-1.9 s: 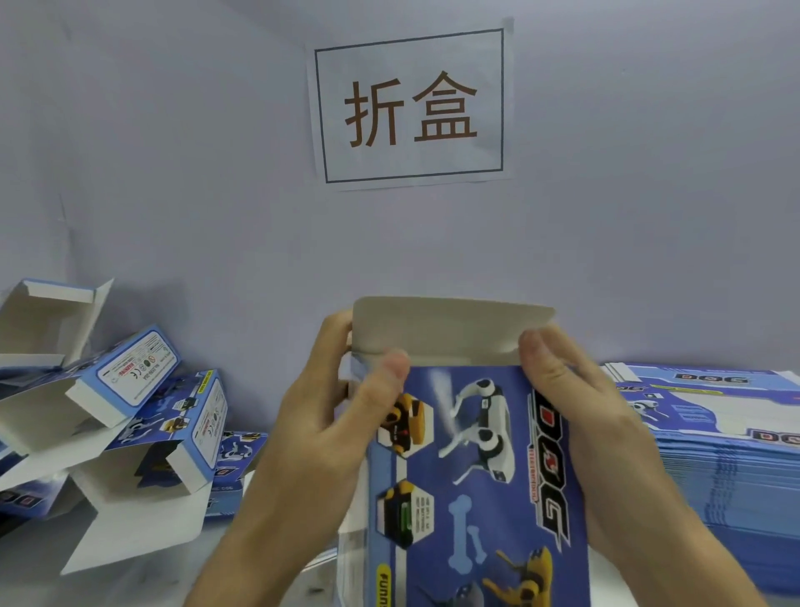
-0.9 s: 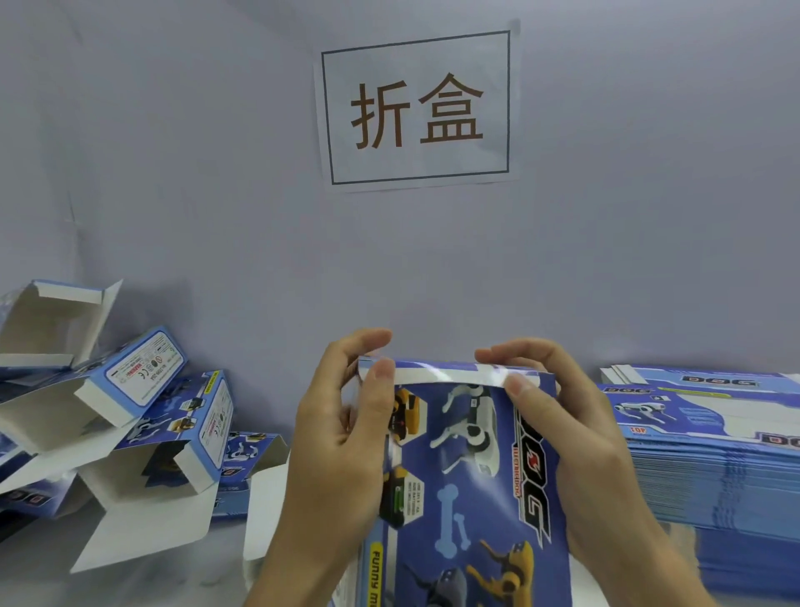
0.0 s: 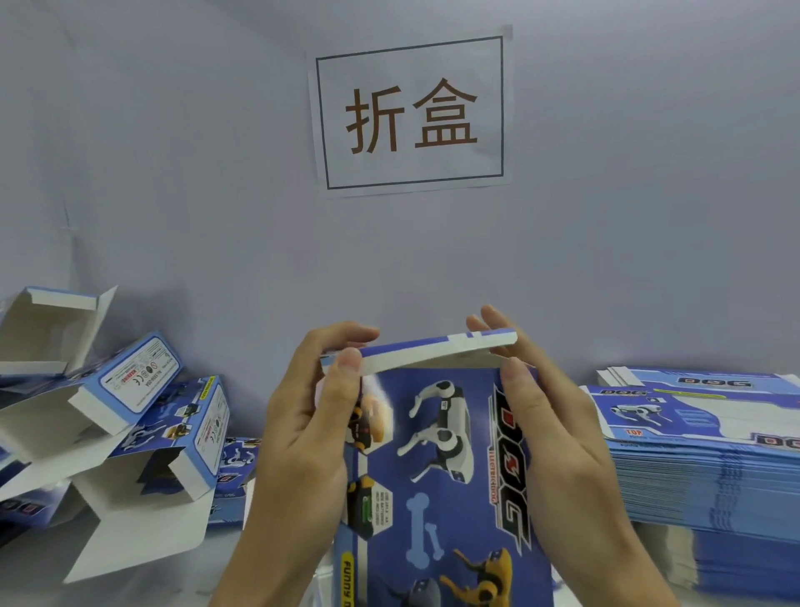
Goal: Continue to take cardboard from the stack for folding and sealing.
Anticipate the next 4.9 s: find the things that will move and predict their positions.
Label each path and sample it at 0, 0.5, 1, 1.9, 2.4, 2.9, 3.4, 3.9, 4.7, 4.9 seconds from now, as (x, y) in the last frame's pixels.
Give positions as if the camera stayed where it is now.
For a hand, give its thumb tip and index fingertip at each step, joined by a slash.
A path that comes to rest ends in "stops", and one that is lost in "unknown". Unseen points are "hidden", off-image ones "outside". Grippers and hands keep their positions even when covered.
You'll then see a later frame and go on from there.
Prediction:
blue robot dog toy box: (440, 482) (415, 481) (453, 495) (449, 503) (463, 515) (457, 516) (455, 520) (301, 384) (435, 437) (390, 497)
left hand: (353, 348)/(383, 335) (288, 320)/(351, 347) (342, 349)/(391, 324) (340, 379)/(397, 369) (371, 388)/(424, 389) (413, 399)/(426, 385) (439, 409)/(430, 402) (167, 368)/(157, 395) (367, 369)/(338, 346) (339, 382)/(326, 323)
right hand: (503, 368)/(471, 317) (474, 359)/(495, 369) (570, 350)/(542, 337) (518, 362)/(503, 366) (515, 394)/(496, 410) (509, 393)/(482, 398) (491, 414)/(471, 407) (479, 390)/(479, 460) (479, 420)/(536, 317) (440, 475)/(475, 343)

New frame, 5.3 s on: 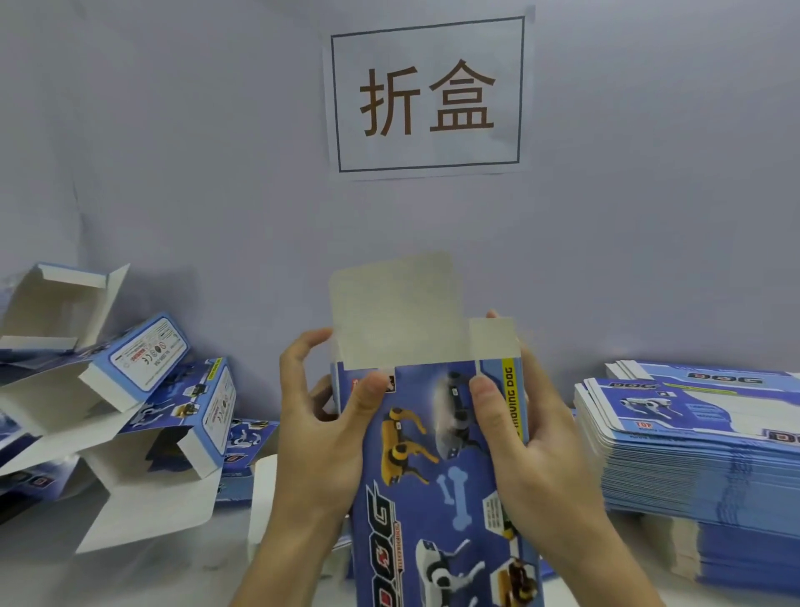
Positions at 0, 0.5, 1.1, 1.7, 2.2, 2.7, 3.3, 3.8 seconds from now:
blue robot dog toy box: (440, 482) (455, 495) (455, 517) (458, 521) (423, 548) (448, 560) (447, 559) (429, 458)
left hand: (390, 377)/(339, 326) (390, 363)/(403, 377) (380, 373)/(355, 311) (375, 311)/(410, 329) (378, 424)/(391, 443) (413, 416)/(411, 378) (413, 410)/(428, 384) (422, 420)/(406, 373)
right hand: (485, 376)/(485, 315) (501, 377)/(478, 363) (507, 391)/(493, 322) (577, 328)/(472, 342) (476, 399)/(442, 429) (480, 412)/(474, 384) (480, 415)/(480, 401) (548, 359)/(517, 363)

